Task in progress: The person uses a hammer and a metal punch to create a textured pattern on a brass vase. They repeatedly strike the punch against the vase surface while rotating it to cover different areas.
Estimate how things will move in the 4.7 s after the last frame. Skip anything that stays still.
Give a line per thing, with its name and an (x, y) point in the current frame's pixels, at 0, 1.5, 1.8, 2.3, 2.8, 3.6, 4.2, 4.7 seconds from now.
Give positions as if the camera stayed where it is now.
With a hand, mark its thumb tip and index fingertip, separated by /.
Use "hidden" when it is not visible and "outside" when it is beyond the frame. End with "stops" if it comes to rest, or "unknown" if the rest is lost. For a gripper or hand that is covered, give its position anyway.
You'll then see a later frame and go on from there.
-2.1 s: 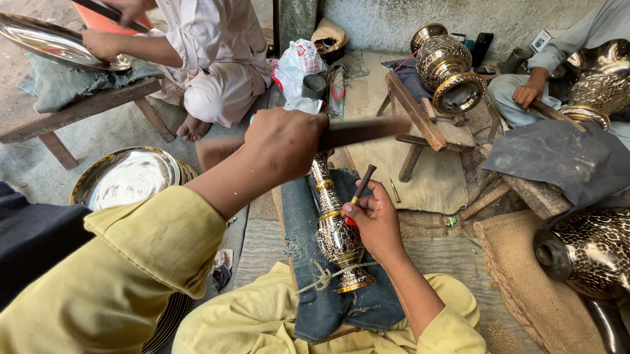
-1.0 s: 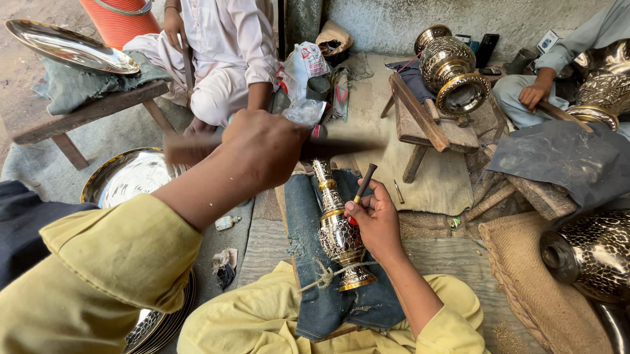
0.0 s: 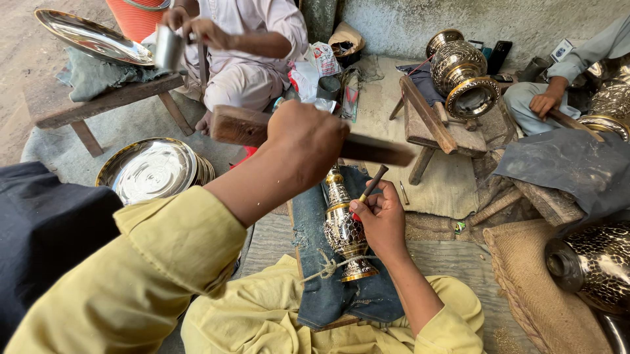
long wooden mallet stick: (311, 139) (359, 129) (336, 124) (351, 132) (336, 131) (335, 126) (346, 141) (320, 208)
metal punch with red tip: (369, 191) (380, 191) (380, 191) (381, 191) (380, 190) (380, 190) (384, 194) (369, 206)
left hand: (325, 142)/(336, 137) (356, 140)/(359, 139) (353, 140)/(354, 136) (353, 143)/(351, 140) (351, 143)/(352, 140) (349, 148)/(352, 143) (330, 158)/(346, 138) (318, 262)/(315, 226)
right hand: (353, 201)/(366, 185) (365, 200)/(377, 183) (366, 200)/(377, 183) (366, 200)/(378, 182) (366, 200)/(378, 181) (365, 199)/(378, 182) (368, 201)/(380, 188) (356, 222)/(362, 200)

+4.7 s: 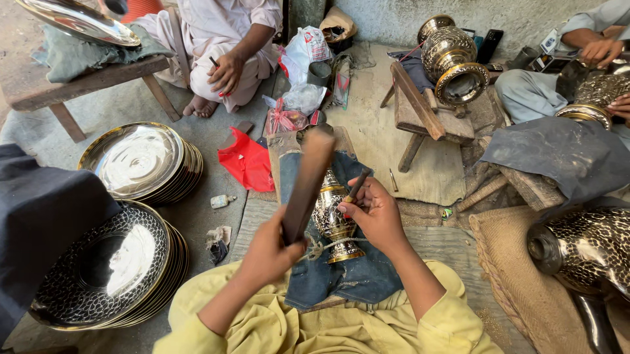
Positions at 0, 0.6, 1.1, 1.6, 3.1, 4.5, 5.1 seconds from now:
long wooden mallet stick: (305, 192) (296, 179) (279, 185) (255, 204) (286, 179) (290, 162) (288, 185)
metal punch with red tip: (354, 191) (350, 194) (349, 192) (346, 194) (340, 191) stops
left hand: (302, 245)/(301, 210) (285, 182)/(311, 151) (258, 194)/(283, 154) (240, 211)/(265, 169) (270, 198)/(285, 155) (285, 199)/(282, 149) (271, 207)/(281, 163)
right hand: (341, 206)/(348, 185) (339, 204)/(346, 181) (338, 205)/(343, 184) (338, 206)/(341, 185) (334, 208)/(332, 188) stops

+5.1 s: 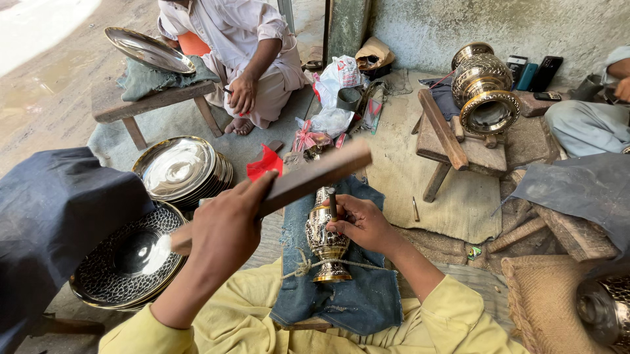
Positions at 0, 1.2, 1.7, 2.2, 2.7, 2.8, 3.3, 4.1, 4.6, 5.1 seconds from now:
long wooden mallet stick: (274, 196) (284, 212) (283, 181) (282, 192) (298, 163) (311, 153) (336, 153) (302, 161) (313, 122) (304, 180)
metal punch with red tip: (334, 209) (352, 203) (348, 206) (361, 197) (366, 201) (365, 201) (373, 208) (354, 202) (357, 202) (363, 196)
left hand: (255, 215)/(268, 174) (274, 237)/(274, 196) (266, 187)/(287, 163) (258, 211)/(271, 177) (283, 165)/(297, 154) (296, 158)/(316, 143) (348, 159)/(351, 160) (279, 165)/(305, 149) (292, 154)/(299, 125) (282, 202)/(297, 173)
right hand: (328, 228)/(324, 206) (342, 221)/(344, 196) (340, 221)/(341, 198) (351, 210)/(358, 188) (348, 213)/(361, 191) (348, 214)/(362, 190) (353, 214)/(371, 202) (341, 220)/(347, 196) (343, 219)/(349, 198) (348, 210)/(358, 191)

